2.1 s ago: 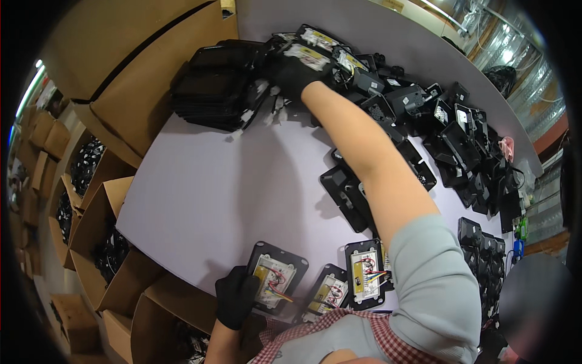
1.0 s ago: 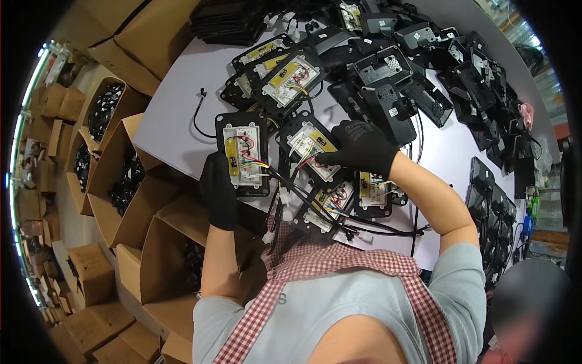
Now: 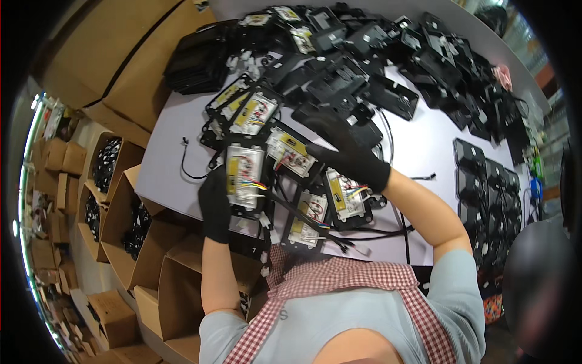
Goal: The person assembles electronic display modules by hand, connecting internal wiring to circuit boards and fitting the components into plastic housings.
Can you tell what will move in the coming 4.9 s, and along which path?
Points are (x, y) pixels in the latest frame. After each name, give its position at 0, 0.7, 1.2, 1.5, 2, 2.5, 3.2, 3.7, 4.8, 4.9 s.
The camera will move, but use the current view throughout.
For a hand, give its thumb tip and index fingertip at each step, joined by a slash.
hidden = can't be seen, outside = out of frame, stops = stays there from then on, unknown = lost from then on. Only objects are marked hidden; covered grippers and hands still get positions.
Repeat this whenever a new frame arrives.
wired display module with yellow strip: (246, 176) (289, 171) (289, 171) (289, 171) (289, 171) (289, 171) (289, 171) (289, 171) (328, 163) (349, 162)
wired display module with yellow strip: (291, 153) (291, 153) (291, 153) (291, 153) (291, 153) (291, 153) (291, 153) (291, 153) (309, 122) (308, 121)
wired display module with yellow strip: (347, 196) (347, 196) (347, 196) (347, 196) (347, 196) (351, 191) (296, 147) (292, 152) hidden hidden
wired display module with yellow strip: (375, 187) (375, 187) hidden hidden hidden (370, 169) (328, 140) (320, 138) (363, 150) (363, 150)
bunch of wired display modules: (243, 111) (228, 112) (242, 112) stops
stack of glossy dark covers: (195, 68) (199, 76) (192, 76) (190, 77) (217, 62) (195, 73) (211, 79) (198, 69) (212, 195) (214, 186)
left hand: (222, 173)/(227, 172) (176, 72)/(172, 81) (170, 75)/(164, 80) (169, 96)/(171, 80) (204, 84)/(207, 64) (175, 82)/(187, 78) (189, 80)/(202, 76) (168, 66)/(181, 58) (179, 187)/(189, 174) (181, 180)/(192, 170)
right hand: (312, 151)/(309, 116) (273, 120)/(270, 96) (194, 57)/(191, 56) (198, 54)/(198, 50) (225, 59)/(224, 48) (377, 256)/(365, 218) (299, 207)/(296, 170) (318, 184)/(309, 153) (310, 181)/(290, 170) (309, 144)/(298, 120)

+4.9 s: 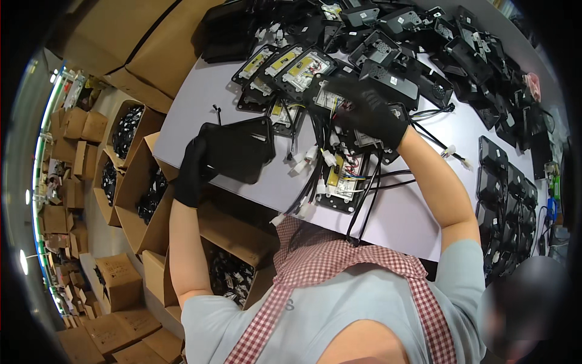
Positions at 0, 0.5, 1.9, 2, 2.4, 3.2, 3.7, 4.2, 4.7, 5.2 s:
wired display module with yellow strip: (368, 135) (368, 135) (368, 135) (368, 135) (368, 135) (368, 135) (368, 135) (393, 140) hidden hidden
wired display module with yellow strip: (338, 96) (337, 99) (367, 171) (364, 178) (370, 163) (387, 154) (365, 155) (340, 137) (374, 163) (377, 157)
smoky translucent cover: hidden (222, 127) (338, 132) (340, 139) (377, 127) (391, 133) (379, 140) (353, 129) (386, 160) hidden
black plastic rear housing: (431, 84) (431, 84) (431, 84) (431, 84) (431, 84) (431, 84) (431, 84) (431, 84) (428, 84) (392, 141)
left hand: (203, 140)/(215, 132) (183, 140)/(187, 136) (315, 149)/(311, 116) (319, 143)/(321, 111) (328, 119)/(340, 111) (339, 141)/(339, 122) (329, 136)/(330, 129) (304, 128)/(314, 132) (363, 134)/(360, 135) (379, 188)/(363, 177)
right hand: (337, 115)/(328, 90) (349, 101)/(358, 82) (408, 138)/(402, 132) (399, 151)/(394, 144) (399, 140)/(394, 140) (439, 133)/(452, 109) (427, 141)/(419, 135) (399, 146)/(409, 130) (435, 84)/(445, 73) (414, 172)/(419, 160)

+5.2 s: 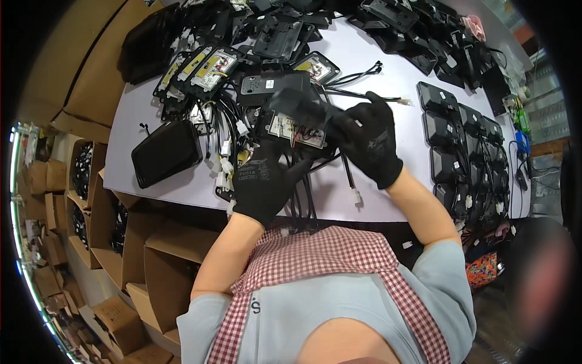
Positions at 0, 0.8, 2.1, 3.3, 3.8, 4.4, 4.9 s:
wired display module with yellow strip: (298, 130) (284, 133) (320, 134) hidden hidden hidden hidden
black plastic rear housing: (307, 109) (291, 119) (315, 125) (322, 127) (327, 115) (335, 119) (274, 100)
left hand: (304, 160)/(284, 154) (290, 155)/(287, 152) (297, 156)/(302, 100) (316, 157)/(312, 94) (305, 161)/(317, 90) (320, 125)/(301, 102) (260, 84)/(257, 101)
right hand: (339, 134)/(339, 120) (305, 154)/(299, 113) (322, 155)/(348, 80) (322, 173)/(336, 85) (352, 108)/(349, 95) (374, 103)/(358, 101) (332, 111)/(350, 72)

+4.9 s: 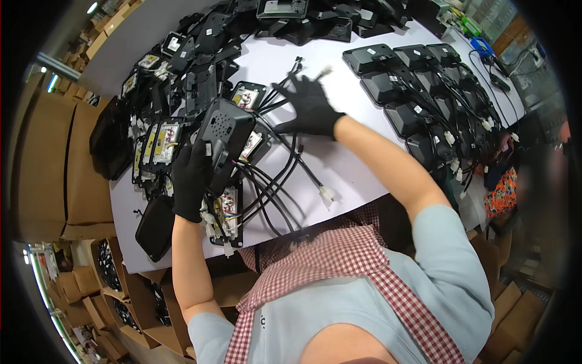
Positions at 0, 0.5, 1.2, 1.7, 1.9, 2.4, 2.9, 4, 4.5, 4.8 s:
wired display module with yellow strip: (250, 144) (250, 144) (250, 144) (250, 144) (250, 144) (250, 144) (250, 144) (245, 154) (223, 148) (230, 136)
smoky translucent cover: hidden hidden hidden hidden hidden (162, 224) (162, 224) (127, 206) (139, 201) (150, 201)
black plastic rear housing: (221, 144) (259, 103) (364, 159) (381, 167) (375, 168) stops
left hand: (199, 139)/(206, 153) (240, 93)/(244, 111) (359, 167)/(360, 152) (354, 194)/(349, 177) (275, 277)/(272, 272) (274, 253)/(269, 250) (229, 299)/(224, 298) (121, 215)/(126, 215) (133, 214)/(138, 213) (139, 208)/(144, 207)
right hand: (277, 126)/(275, 83) (307, 98)/(282, 92) (411, 217)/(411, 197) (401, 192)/(411, 159) (397, 188)/(386, 160) (311, 205)/(299, 185) (307, 203)/(294, 182) (248, 129)/(257, 116) (225, 122)/(236, 116) (242, 91)/(240, 95)

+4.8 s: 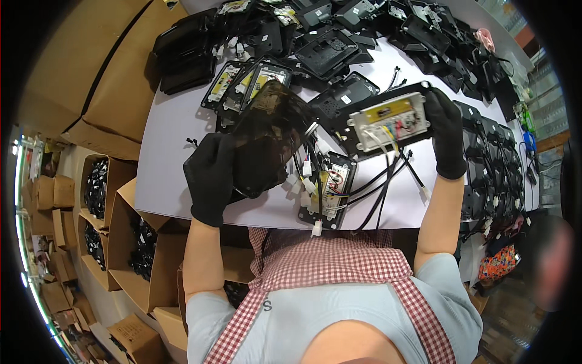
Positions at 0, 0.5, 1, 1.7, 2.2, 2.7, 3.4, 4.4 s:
wired display module with yellow strip: (387, 121) (399, 175) (355, 152) (362, 147) (356, 159) (348, 178) (336, 155) (332, 160)
smoky translucent cover: (271, 138) (310, 142) (344, 122) (362, 122) (366, 139) (349, 155) (345, 150) (335, 159)
left hand: (229, 139)/(230, 140) (280, 133)/(276, 135) (333, 164)/(333, 136) (318, 154)/(321, 141) (319, 159)/(320, 150) (326, 173)/(329, 161) (295, 145)/(302, 148) (339, 202)/(334, 189)
right hand: (424, 96)/(413, 95) (423, 122)/(388, 108) (408, 129)/(391, 123) (413, 135)/(401, 128) (401, 146)/(395, 120) (353, 159)/(351, 159) (393, 161)/(380, 160) (317, 94)/(338, 92)

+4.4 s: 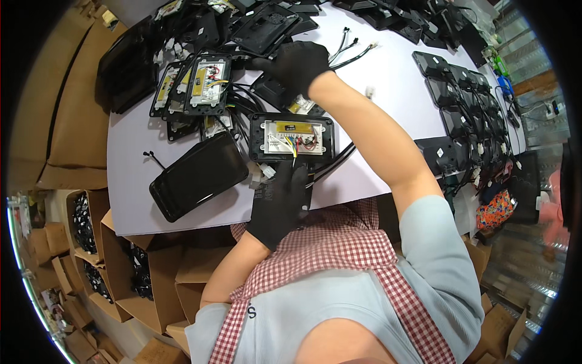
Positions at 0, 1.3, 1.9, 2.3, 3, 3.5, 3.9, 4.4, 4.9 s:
wired display module with yellow strip: (293, 138) (292, 137) (295, 137) hidden hidden (337, 149) (354, 140) hidden hidden
black plastic rear housing: (282, 80) (302, 127) (302, 125) (303, 129) (305, 129) (337, 136) (346, 136) (356, 134) (381, 84)
left hand: (307, 181)/(299, 169) (297, 174)/(297, 159) (296, 163)/(295, 158) (300, 170)/(300, 159) (287, 169)/(288, 140) (311, 171)/(307, 105) (329, 187)/(317, 106) (318, 173)/(315, 111) (354, 66)/(346, 79)
right hand: (263, 73)/(287, 66) (311, 154)/(312, 143) (315, 155)/(325, 145) (311, 150)/(324, 145) (316, 158)/(314, 120) (342, 184)/(369, 83) (338, 187)/(357, 93) (366, 135)/(356, 113) (398, 145)/(380, 111)

